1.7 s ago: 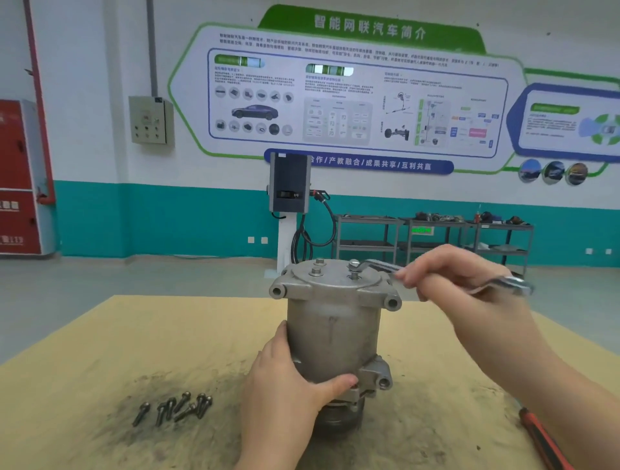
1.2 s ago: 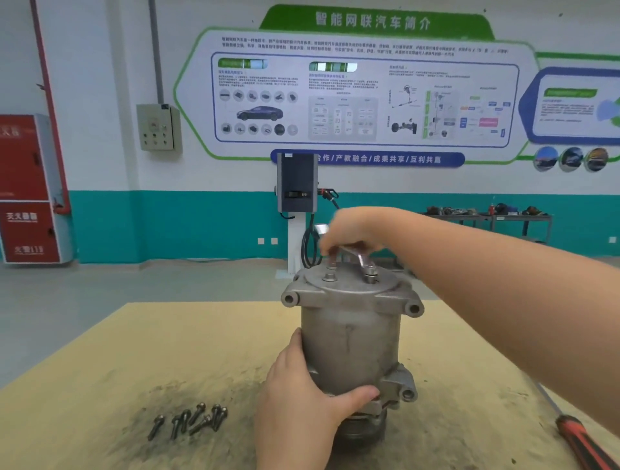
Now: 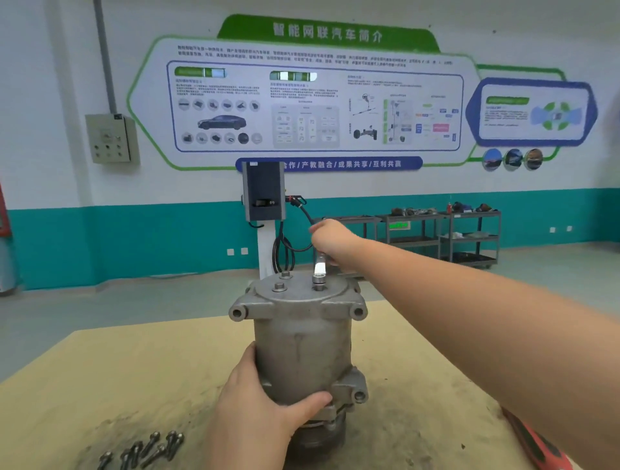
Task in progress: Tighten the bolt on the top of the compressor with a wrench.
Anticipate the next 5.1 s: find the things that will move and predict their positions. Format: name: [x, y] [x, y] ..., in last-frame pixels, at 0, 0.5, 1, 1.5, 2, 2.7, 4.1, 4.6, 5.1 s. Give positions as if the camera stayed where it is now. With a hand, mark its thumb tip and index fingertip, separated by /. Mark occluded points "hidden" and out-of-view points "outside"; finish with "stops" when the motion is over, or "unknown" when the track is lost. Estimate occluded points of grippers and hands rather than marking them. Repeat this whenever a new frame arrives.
silver offset ring wrench: [321, 256] [391, 288] [280, 260] [405, 277] [279, 261] [319, 312] [274, 265] [406, 279] [275, 263]
right hand: [315, 239]/[311, 236] [377, 280]/[352, 293] [250, 259]/[255, 266] [398, 267]/[411, 260] [251, 257]/[253, 259] [291, 312]/[295, 309] [261, 260]/[259, 259] [385, 266]/[393, 259] [261, 257]/[266, 262]

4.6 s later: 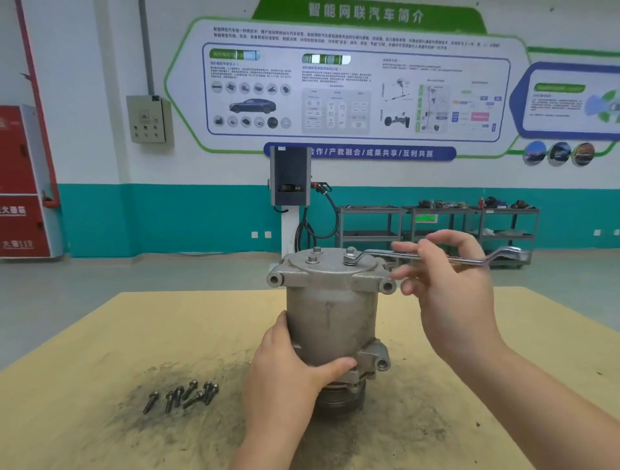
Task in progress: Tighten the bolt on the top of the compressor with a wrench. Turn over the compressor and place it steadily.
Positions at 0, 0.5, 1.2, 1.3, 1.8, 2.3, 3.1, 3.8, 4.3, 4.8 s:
gray metal compressor: [331, 331] [331, 331] [331, 331] [331, 331] [331, 331] [331, 331] [331, 331] [334, 331] [332, 328] [396, 310]
silver offset ring wrench: [436, 258] [308, 239] [405, 268] [353, 274] [278, 256] [304, 244] [456, 380] [463, 399] stops
left hand: [357, 359]/[291, 303] [357, 363]/[293, 304] [359, 361]/[288, 302] [357, 360]/[290, 304] [345, 352]/[291, 309] [353, 357]/[290, 307] [319, 291]/[253, 265] [395, 261]/[334, 255] [393, 273]/[338, 257] [403, 323]/[363, 243]
right hand: [415, 246]/[424, 239] [295, 233]/[299, 239] [382, 259]/[366, 256] [329, 270]/[313, 268] [276, 245]/[276, 257] [303, 241]/[277, 227] [472, 397]/[427, 379] [354, 363]/[325, 375] unknown

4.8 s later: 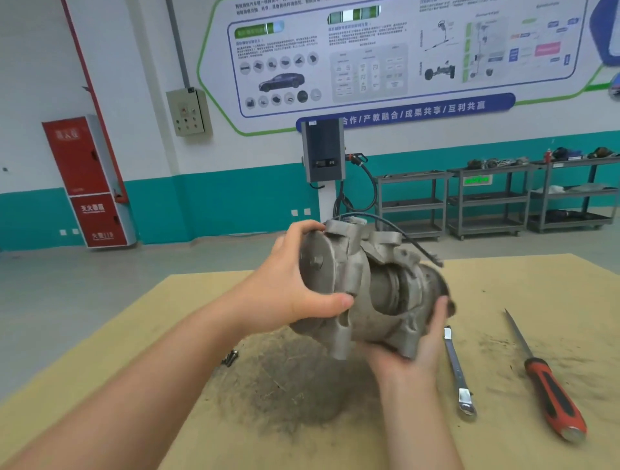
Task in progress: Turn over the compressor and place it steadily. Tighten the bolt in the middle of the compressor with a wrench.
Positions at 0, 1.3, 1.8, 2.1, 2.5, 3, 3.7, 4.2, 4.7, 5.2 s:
gray metal compressor: [368, 289] [317, 312] [342, 306] [335, 304] [339, 305] stops
silver offset ring wrench: [457, 370] [457, 370] [457, 370] [457, 370] [457, 370] [457, 369] [456, 367] [402, 300] [415, 301] [416, 299]
dark metal bolt: [232, 359] [232, 359] [232, 359] [232, 359] [232, 359] [232, 359] [273, 320] [312, 283] [311, 284] [315, 289]
left hand: [354, 302]/[331, 228] [346, 370]/[311, 307] [359, 349]/[310, 303] [306, 308]/[274, 270] [323, 300]/[302, 269] [321, 298]/[301, 269] [235, 350]/[242, 352] [310, 283]/[314, 287] [308, 283]/[315, 279] [264, 274]/[277, 264]
right hand: [438, 290]/[400, 270] [292, 277]/[364, 258] [364, 295]/[370, 281] [368, 308]/[385, 271] [350, 301]/[365, 273] [354, 298]/[375, 264] [460, 360]/[468, 372] [363, 309]/[377, 281] [376, 307]/[379, 292] [381, 303]/[382, 292]

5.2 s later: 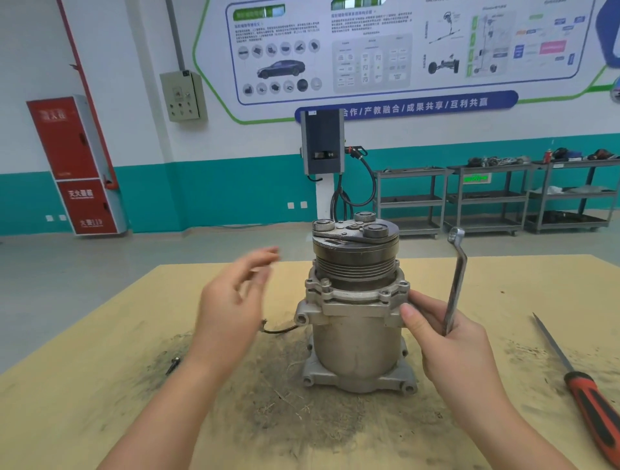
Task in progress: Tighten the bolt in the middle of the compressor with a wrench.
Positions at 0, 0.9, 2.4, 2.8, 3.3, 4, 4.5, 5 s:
dark metal bolt: hidden [277, 280] [309, 277] stops
left hand: [267, 267]/[283, 256] [274, 272]/[278, 270] [261, 258]/[273, 242] [216, 352]/[211, 348] [211, 350]/[221, 343] [309, 248]/[312, 248] [308, 248]/[313, 252] [305, 245]/[309, 247]

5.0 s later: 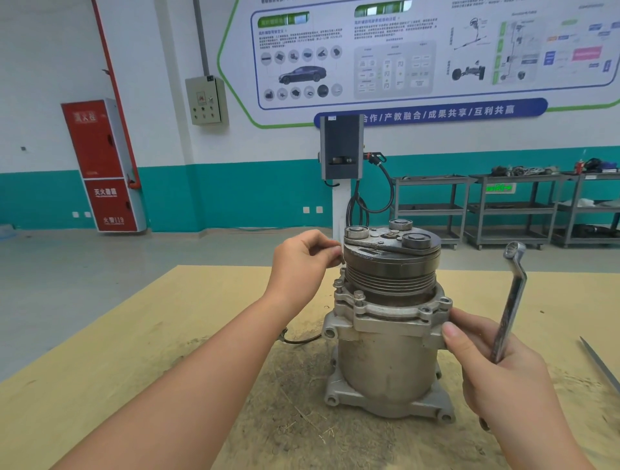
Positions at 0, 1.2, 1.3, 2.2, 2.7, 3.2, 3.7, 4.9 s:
silver offset ring wrench: [504, 332] [501, 334] [501, 334] [553, 354] [480, 364] [507, 287] [489, 310] [530, 253]
dark metal bolt: [342, 258] [344, 271] stops
dark metal bolt: hidden hidden hidden [272, 318] [404, 369] [429, 297] [423, 303] [433, 294]
dark metal bolt: hidden hidden hidden [258, 381] [258, 381] [284, 364] [309, 348] [450, 268]
left hand: [332, 252]/[338, 255] [226, 363]/[227, 364] [218, 364]/[228, 357] [276, 311]/[268, 307] [394, 365]/[368, 361] [297, 362]/[301, 347] [307, 340]/[305, 339] [230, 349]/[246, 327]
right hand: [445, 325]/[444, 312] [446, 324]/[446, 310] [445, 325]/[445, 310] [458, 319]/[468, 320] [405, 376]/[380, 356] [427, 288]/[435, 282] [417, 300]/[426, 308] [445, 259]/[456, 250]

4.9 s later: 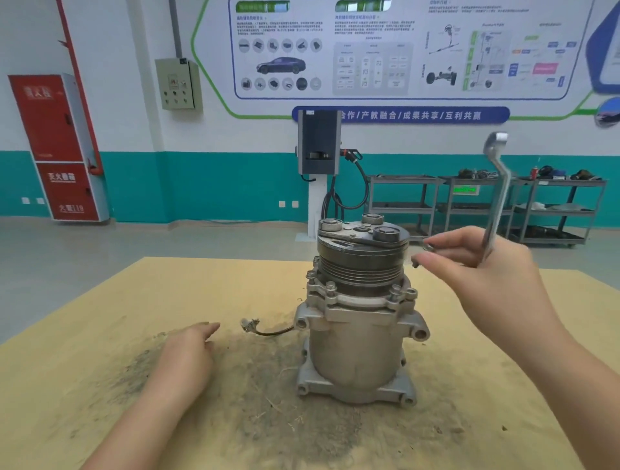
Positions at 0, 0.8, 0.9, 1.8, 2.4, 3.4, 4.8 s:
gray metal compressor: [358, 312] [358, 312] [358, 312] [358, 312] [358, 312] [333, 319] [334, 311]
silver offset ring wrench: [487, 247] [509, 260] [489, 285] [465, 247] [452, 248] [434, 317] [446, 313]
dark metal bolt: [417, 260] [412, 290] [412, 290] [412, 290] [412, 290] hidden hidden
dark metal bolt: hidden [317, 313] [361, 329] [409, 260] hidden hidden hidden
dark metal bolt: [161, 369] [161, 369] [161, 369] [244, 288] [281, 252] [266, 263] [308, 283]
left hand: [200, 341]/[217, 319] [311, 317]/[304, 306] [366, 324]/[326, 323] [140, 392]/[158, 379] [276, 253]/[276, 247] [267, 256]/[273, 262] [301, 287]/[314, 281]
right hand: [413, 252]/[423, 243] [421, 253]/[417, 256] [390, 294]/[380, 282] [407, 248]/[410, 252] [399, 252]/[395, 255] [345, 353]/[395, 285] [397, 297]/[389, 313]

